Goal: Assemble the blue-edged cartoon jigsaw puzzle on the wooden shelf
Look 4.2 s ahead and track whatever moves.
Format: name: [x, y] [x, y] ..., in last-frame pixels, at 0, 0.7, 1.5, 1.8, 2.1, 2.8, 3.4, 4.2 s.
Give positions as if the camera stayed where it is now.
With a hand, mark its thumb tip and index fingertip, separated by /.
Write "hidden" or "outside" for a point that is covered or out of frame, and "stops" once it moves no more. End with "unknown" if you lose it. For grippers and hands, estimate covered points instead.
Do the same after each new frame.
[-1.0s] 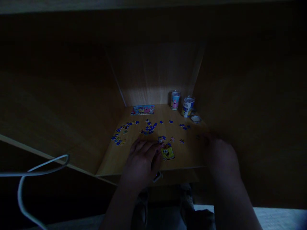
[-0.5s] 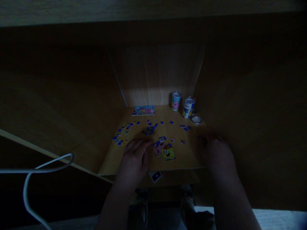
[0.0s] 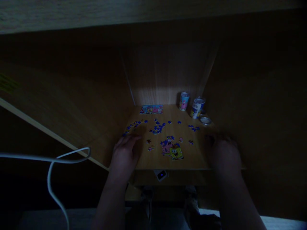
small pink and green jigsaw piece: [151, 149] [153, 153] [157, 158] [153, 153] [154, 154] [164, 155] [164, 153] [169, 156]
left hand: [131, 150]/[142, 138] [149, 149]/[150, 147] [152, 158]/[154, 159] [150, 155]/[152, 155] [151, 155]/[152, 156] [162, 160]/[162, 160] [161, 156]/[162, 159] [165, 156]/[169, 159]
right hand: [210, 138]/[210, 139] [205, 138]/[202, 134] [180, 150]/[171, 148] [181, 150]/[171, 148] [180, 150]/[172, 148] stops

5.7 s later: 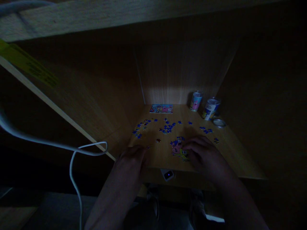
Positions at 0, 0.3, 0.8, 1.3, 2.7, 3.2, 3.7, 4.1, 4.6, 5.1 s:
small pink and green jigsaw piece: [147, 148] [153, 149] [161, 151] [170, 152] [170, 147] [170, 149] [169, 152] [169, 152] [169, 156] [173, 154]
left hand: [145, 157]/[151, 153] [153, 161]/[154, 149] [163, 162]/[169, 158] [164, 154]/[167, 155] [166, 149]/[169, 149] [166, 150]/[168, 151] [165, 153]/[167, 154] [166, 155]/[166, 155] [166, 154]/[172, 155] [167, 155]/[168, 154]

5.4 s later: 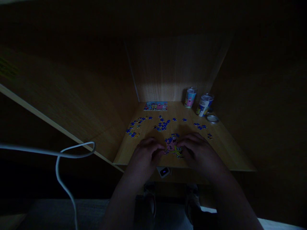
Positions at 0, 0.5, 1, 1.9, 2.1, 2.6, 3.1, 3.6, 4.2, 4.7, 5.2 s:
left hand: [162, 152]/[166, 152] [162, 150]/[163, 149] [164, 153]/[166, 150] [165, 152]/[169, 149] [165, 152]/[168, 150] [163, 152]/[167, 148] [164, 153]/[169, 156] [157, 148]/[165, 152] [139, 144]/[148, 141] [122, 157]/[135, 149] [133, 151]/[139, 146]

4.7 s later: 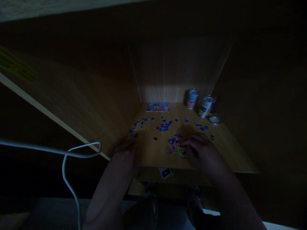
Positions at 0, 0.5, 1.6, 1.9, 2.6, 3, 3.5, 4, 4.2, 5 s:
left hand: [125, 157]/[138, 150] [136, 152]/[142, 146] [152, 146]/[152, 135] [154, 145]/[156, 138] [153, 146]/[153, 145] [154, 146]/[154, 146] [154, 142]/[155, 137] [156, 144]/[155, 145] [156, 143]/[155, 138] [159, 145]/[158, 141]

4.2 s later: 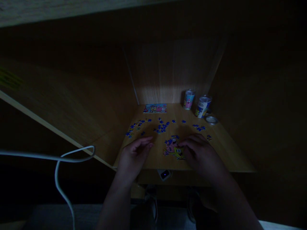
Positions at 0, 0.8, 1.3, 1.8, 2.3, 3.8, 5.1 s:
small dark multicolored jigsaw piece: [152, 142] [156, 142] [168, 150] [164, 146] [154, 142] [152, 141] [171, 149]
left hand: [152, 145]/[152, 140] [155, 147]/[154, 143] [168, 155]/[164, 152] [163, 150]/[160, 148] [153, 146]/[151, 145] [152, 145]/[149, 144] [169, 152]/[166, 151]
right hand: [185, 147]/[178, 147] [185, 147]/[178, 148] [185, 148]/[178, 147] [185, 147]/[178, 148] [231, 136]/[225, 131] [212, 139]/[209, 133] [189, 143]/[183, 139]

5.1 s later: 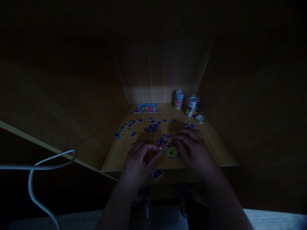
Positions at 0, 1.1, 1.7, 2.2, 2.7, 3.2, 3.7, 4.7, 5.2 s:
small dark multicolored jigsaw piece: [161, 149] [163, 151] [167, 152] [156, 154] [154, 153] stops
left hand: [159, 153]/[156, 152] [161, 155]/[160, 153] [166, 155]/[167, 151] [154, 159]/[155, 156] [152, 157]/[152, 154] [152, 155]/[153, 153] [149, 156]/[152, 156] [149, 156]/[153, 158] [148, 154]/[150, 153]
right hand: [178, 143]/[173, 139] [170, 154]/[165, 149] [171, 153]/[170, 154] [172, 150]/[168, 149] [171, 150]/[168, 150] [171, 150]/[168, 151] [171, 150]/[167, 151] [169, 154]/[164, 153] [171, 154]/[163, 151]

